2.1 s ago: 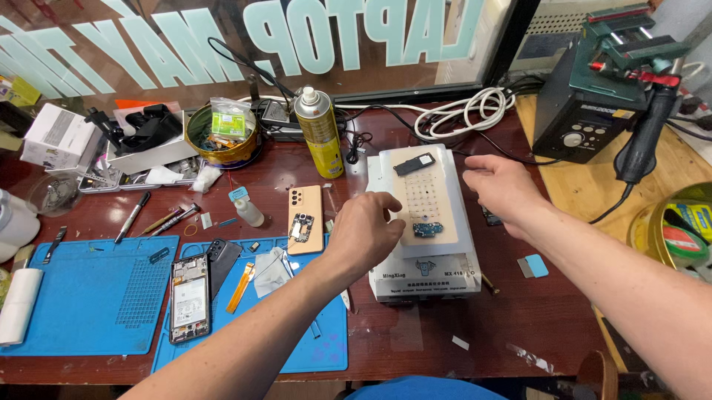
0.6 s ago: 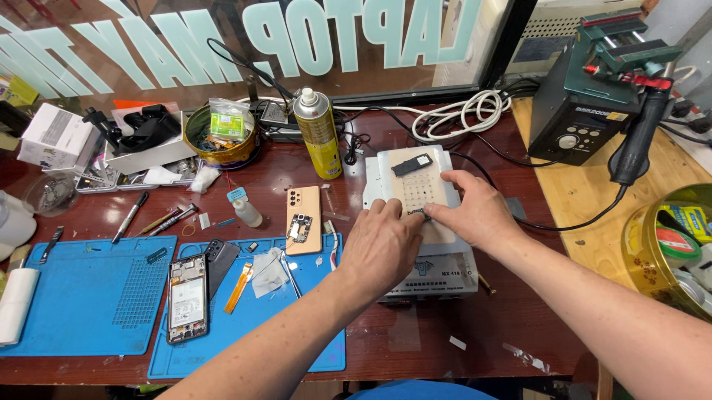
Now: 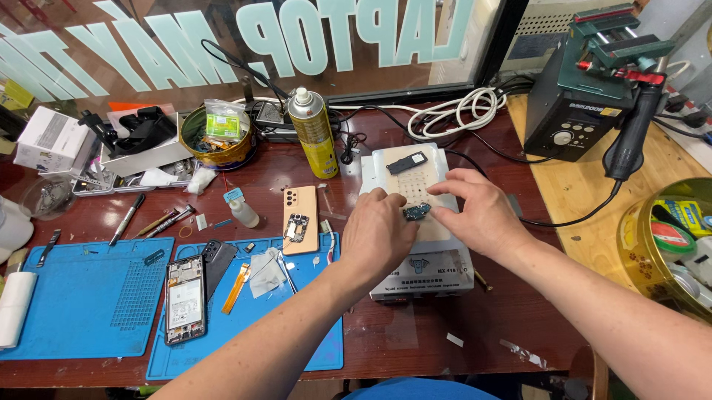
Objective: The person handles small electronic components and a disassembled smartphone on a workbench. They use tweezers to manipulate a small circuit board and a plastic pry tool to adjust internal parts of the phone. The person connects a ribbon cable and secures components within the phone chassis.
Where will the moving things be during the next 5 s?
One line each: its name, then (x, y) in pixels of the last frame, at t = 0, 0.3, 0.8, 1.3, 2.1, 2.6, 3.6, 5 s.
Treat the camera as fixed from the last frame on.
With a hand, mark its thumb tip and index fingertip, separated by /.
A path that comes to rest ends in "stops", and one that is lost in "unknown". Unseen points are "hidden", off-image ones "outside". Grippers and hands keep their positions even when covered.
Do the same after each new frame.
left hand: (413, 226)/(401, 205) (409, 218)/(403, 208) (409, 218)/(405, 210) (408, 218)/(405, 210) (394, 206)/(392, 196) (409, 201)/(407, 195) (399, 199)/(402, 192) (418, 218)/(416, 204)
right hand: (434, 213)/(433, 191) (430, 216)/(426, 198) (429, 215)/(426, 204) (430, 215)/(426, 205) (432, 209)/(427, 193) (496, 227)/(495, 252) (482, 239)/(443, 250) (418, 161)/(417, 147)

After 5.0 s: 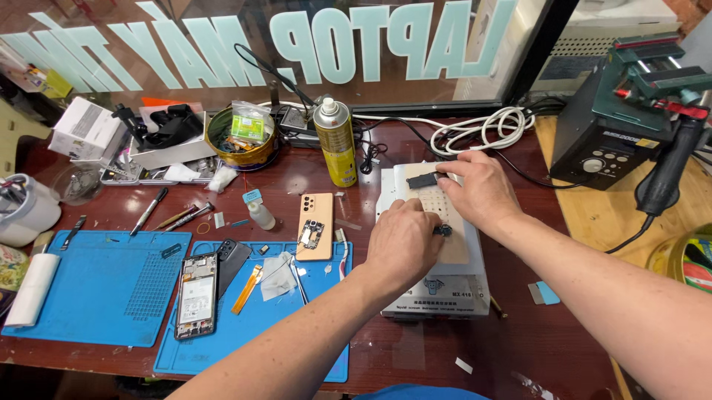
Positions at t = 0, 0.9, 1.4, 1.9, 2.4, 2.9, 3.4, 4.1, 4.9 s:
small blue circuit board: (442, 230) (433, 231) (434, 229) (432, 229) (433, 230) (430, 229) (430, 231) (435, 228) (433, 217)
left hand: (438, 241)/(437, 226) (418, 234)/(414, 218) (414, 249)/(390, 228) (411, 240)/(382, 212) (419, 238)/(421, 228) (417, 231)/(421, 218) (398, 235)/(395, 217) (428, 237)/(423, 225) (421, 228)/(419, 209)
right hand: (442, 182)/(442, 168) (444, 224)/(439, 217) (444, 235)/(440, 222) (442, 236)/(439, 223) (443, 235)/(438, 222) (448, 238)/(441, 230) (442, 240)/(435, 221) (448, 228)/(441, 220) (446, 218)/(443, 205)

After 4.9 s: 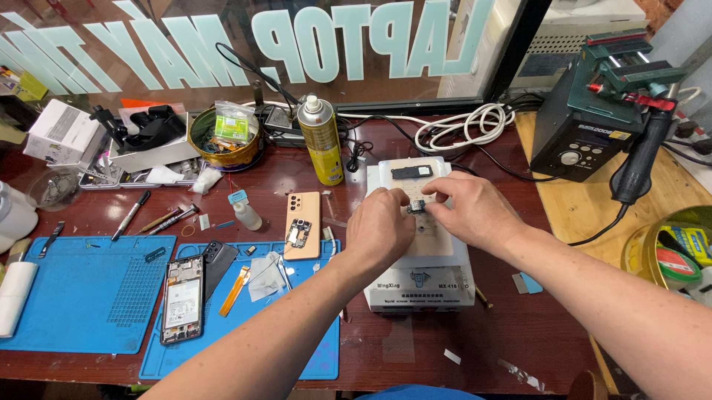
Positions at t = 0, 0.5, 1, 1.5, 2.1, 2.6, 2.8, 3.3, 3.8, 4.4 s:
small blue circuit board: (417, 207) (416, 204) (413, 203) (413, 203) (406, 197) (415, 198) stops
orange and black ribbon cable: (235, 289) (235, 289) (235, 289) (235, 289) (235, 280) (232, 290) (199, 259) (412, 233) (421, 233) (421, 232)
left hand: (406, 217)/(404, 200) (410, 228)/(405, 229) (405, 228)/(404, 231) (395, 225)/(396, 216) (229, 297)/(224, 290) (231, 299)/(224, 303) (211, 273)/(208, 274) (404, 240)/(412, 232) (401, 233)/(363, 212) (402, 243)/(364, 206)
right hand: (430, 207)/(427, 195) (426, 205)/(423, 192) (418, 202)/(439, 204) (415, 203)/(436, 202) (403, 180)/(405, 179) (436, 166)/(440, 167) (468, 157)/(471, 156) (441, 191)/(441, 207) (447, 212)/(467, 197) (439, 219)/(462, 203)

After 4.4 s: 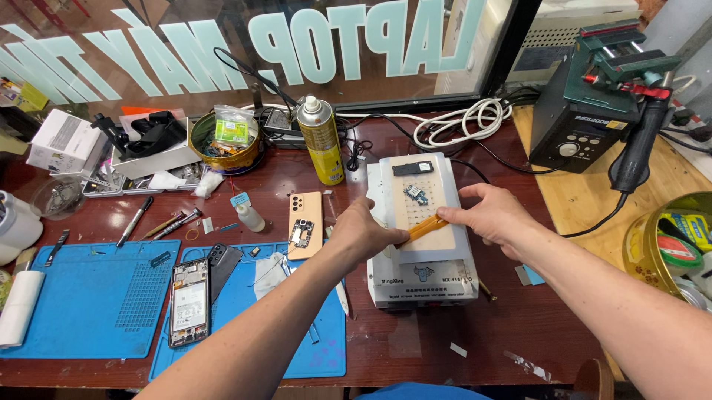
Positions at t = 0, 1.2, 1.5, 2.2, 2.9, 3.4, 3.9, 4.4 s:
left hand: (404, 240)/(365, 205) (397, 247)/(390, 243) (400, 236)/(398, 233) (400, 235)/(372, 223) (399, 247)/(386, 222) (404, 253)/(397, 234) (400, 239)/(400, 236) (406, 241)/(406, 232)
right hand: (440, 215)/(462, 199) (448, 225)/(444, 205) (460, 200)/(451, 191) (446, 195)/(456, 177) (440, 235)/(439, 197) (439, 238)/(439, 197) (441, 239)/(441, 199) (439, 232)/(444, 195)

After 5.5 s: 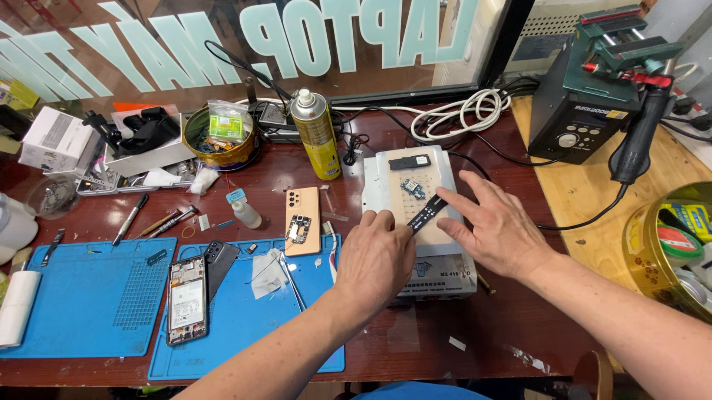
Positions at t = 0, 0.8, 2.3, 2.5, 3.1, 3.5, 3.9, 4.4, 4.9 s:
orange and black ribbon cable: (426, 213) (424, 213) (413, 227) (413, 227) (419, 221) stops
left hand: (409, 242)/(401, 245) (402, 236)/(398, 242) (391, 231)/(391, 225) (390, 233)/(390, 225) (382, 206)/(396, 190) (400, 198)/(406, 196) (400, 206)/(407, 198) (401, 191)/(410, 175) (397, 180)/(406, 163)
right hand: (440, 225)/(440, 189) (435, 234)/(438, 205) (411, 193)/(415, 187) (410, 190)/(416, 179) (437, 182)/(431, 172) (456, 190)/(453, 178) (433, 182)/(427, 156) (432, 180)/(420, 162) (439, 183)/(419, 165)

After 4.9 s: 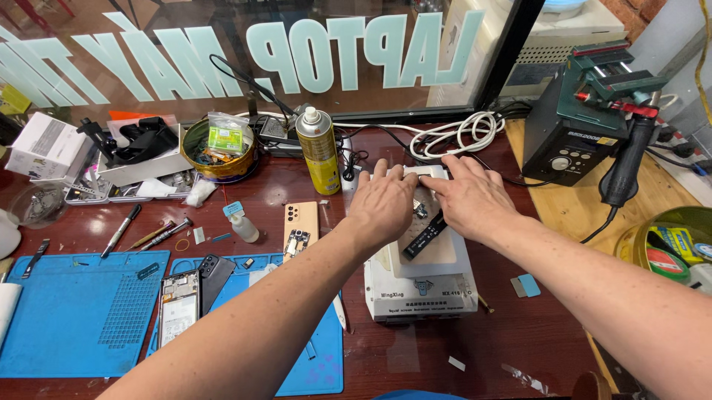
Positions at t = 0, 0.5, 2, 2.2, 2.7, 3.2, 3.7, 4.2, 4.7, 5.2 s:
left hand: (402, 195)/(410, 178) (401, 196)/(404, 191) (397, 231)/(399, 217) (404, 242)/(393, 226) (412, 255)/(387, 201) (412, 256)/(386, 207) (411, 252)/(402, 243) (409, 249)/(400, 240) (405, 249)/(397, 238) (399, 241)/(390, 221)
right hand: (442, 199)/(423, 180) (440, 197)/(424, 180) (430, 180)/(431, 174) (430, 181)/(431, 175) (428, 180)/(429, 174) (429, 181)/(429, 177) (427, 181)/(428, 163) (423, 198)/(437, 153) (412, 204)/(437, 144) (411, 206)/(451, 153)

